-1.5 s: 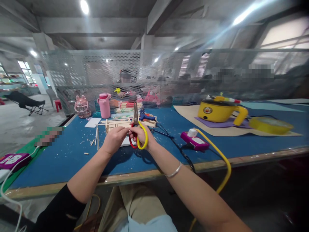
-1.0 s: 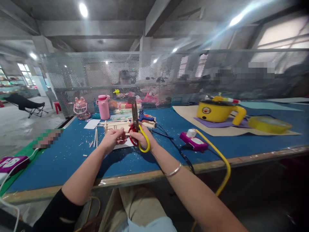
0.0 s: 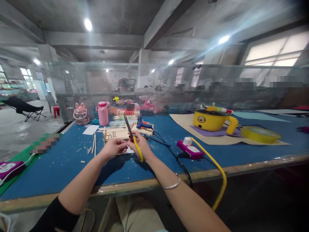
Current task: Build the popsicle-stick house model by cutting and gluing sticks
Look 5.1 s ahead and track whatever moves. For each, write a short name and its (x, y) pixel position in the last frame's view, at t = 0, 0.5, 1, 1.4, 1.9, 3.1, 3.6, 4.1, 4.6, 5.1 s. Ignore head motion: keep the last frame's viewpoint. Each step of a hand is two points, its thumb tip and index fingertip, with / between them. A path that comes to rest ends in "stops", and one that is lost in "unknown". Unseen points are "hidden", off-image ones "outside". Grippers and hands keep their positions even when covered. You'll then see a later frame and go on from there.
red and yellow scissors: (133, 139) (131, 144) (137, 137) stops
thin wooden stick: (127, 144) (121, 136) (126, 139) (125, 139) (127, 138) (125, 141) (125, 141) (127, 141) (128, 139) (120, 134)
left hand: (130, 144)/(128, 147) (121, 134)/(121, 135) (127, 140)/(125, 142) (128, 142)/(125, 137) (127, 138)/(126, 136) (126, 139)/(126, 140) (125, 138)/(126, 141) (129, 139)/(127, 145) (127, 137)/(126, 147) (121, 132)/(120, 143)
right hand: (127, 143)/(128, 135) (123, 150)/(123, 139) (130, 135)/(130, 133) (128, 139)/(131, 133) (129, 138)/(132, 132) (128, 140)/(131, 133) (127, 141)/(129, 134) (128, 140)/(131, 133) (128, 139)/(131, 133) (129, 136)/(131, 132)

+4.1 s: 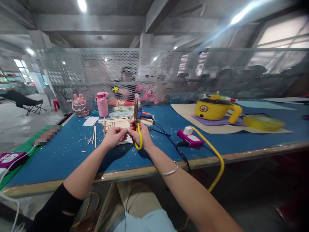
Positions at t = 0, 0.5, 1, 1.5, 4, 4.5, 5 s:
red and yellow scissors: (137, 127) (137, 127) (138, 128) (123, 135) (125, 132) (127, 132) (125, 134)
thin wooden stick: (127, 131) (128, 129) (120, 124) (117, 127) (120, 126) (119, 128) (119, 126)
left hand: (128, 129)/(127, 135) (127, 127)/(126, 137) (120, 122)/(120, 133) (114, 119)/(114, 129) (120, 120)/(118, 131) (115, 118)/(116, 130) (118, 120)/(118, 131)
right hand: (128, 130)/(130, 124) (127, 129)/(131, 123) (129, 126)/(131, 122) (114, 138)/(115, 132) (121, 131)/(118, 132) (121, 132)/(120, 130) (120, 137)/(116, 130)

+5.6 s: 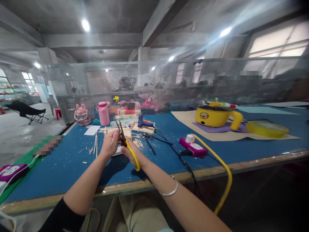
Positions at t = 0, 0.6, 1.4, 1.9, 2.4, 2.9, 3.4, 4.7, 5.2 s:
red and yellow scissors: (126, 143) (125, 142) (126, 142) (126, 142) (126, 141) (126, 141) (139, 135) (171, 155) (171, 155)
thin wooden stick: (120, 135) (120, 136) (120, 136) (120, 136) (120, 135) (120, 136) (119, 133) (118, 135) (124, 147)
short wooden stick piece: hidden hidden hidden hidden hidden hidden (132, 131) (125, 133) (126, 147)
left hand: (118, 130)/(119, 139) (119, 129)/(117, 141) (119, 129)/(116, 140) (119, 130)/(116, 140) (118, 132)/(114, 139) (121, 132)/(115, 139) (119, 129)/(118, 140) (119, 131)/(122, 139) (126, 152)/(125, 152)
right hand: (121, 149)/(116, 139) (115, 155)/(120, 138) (116, 155)/(120, 136) (117, 150)/(120, 138) (120, 146)/(122, 140) (119, 148)/(123, 137) (131, 135)/(134, 131) (124, 136)/(124, 140) (127, 151)/(126, 152)

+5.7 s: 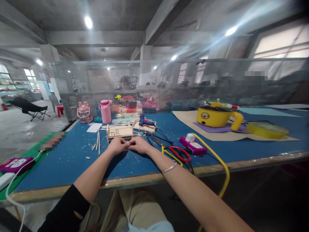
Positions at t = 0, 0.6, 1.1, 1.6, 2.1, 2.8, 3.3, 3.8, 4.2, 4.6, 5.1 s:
thin wooden stick: (126, 143) (125, 145) (126, 145) (127, 140) (127, 138) (127, 136) (127, 137) (125, 142) stops
short wooden stick piece: (129, 143) (128, 145) (129, 145) (130, 141) (130, 137) (129, 136) (130, 136) (130, 143) stops
left hand: (130, 144)/(126, 148) (126, 150)/(127, 142) (125, 150)/(127, 143) (129, 142)/(130, 141) (127, 141)/(129, 141) (128, 136)/(129, 139) (129, 138)/(128, 141) (127, 150)/(126, 134) stops
right hand: (129, 148)/(127, 148) (129, 148)/(128, 148) (129, 147)/(130, 149) (130, 145)/(129, 146) (129, 145)/(129, 140) (128, 136)/(128, 139) (129, 136)/(130, 140) (131, 144)/(131, 145) stops

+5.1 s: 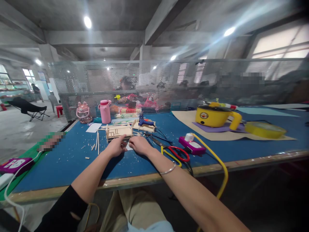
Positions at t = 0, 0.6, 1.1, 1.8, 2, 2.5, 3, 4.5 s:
left hand: (126, 150)/(127, 135) (126, 150)/(127, 135) (131, 148)/(131, 142) (125, 143)/(128, 142) (126, 142)/(127, 144) (130, 148)/(128, 145) (130, 147)/(128, 145) (131, 142)/(124, 143)

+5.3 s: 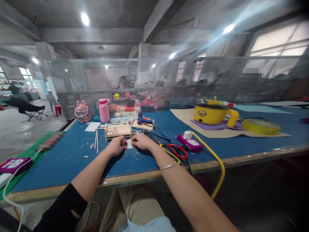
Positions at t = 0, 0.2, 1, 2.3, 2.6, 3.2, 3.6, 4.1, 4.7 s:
thin wooden stick: (126, 142) (126, 142) (126, 142) (126, 139) (126, 138) (89, 124) (92, 124) hidden hidden
short wooden stick piece: (131, 140) (130, 140) (130, 141) (128, 139) (129, 138) (127, 133) (120, 131) stops
left hand: (125, 148)/(124, 145) (125, 147)/(124, 145) (125, 148)/(123, 145) (130, 141)/(121, 142) (129, 142)/(120, 141) (94, 124)/(97, 125) (95, 126)/(98, 123) (112, 137)/(107, 125) (113, 138)/(105, 124)
right hand: (132, 144)/(132, 146) (132, 144)/(132, 145) (133, 145)/(132, 146) (128, 142)/(128, 142) (128, 140)/(127, 141) (129, 135)/(128, 136) (121, 132)/(119, 130) stops

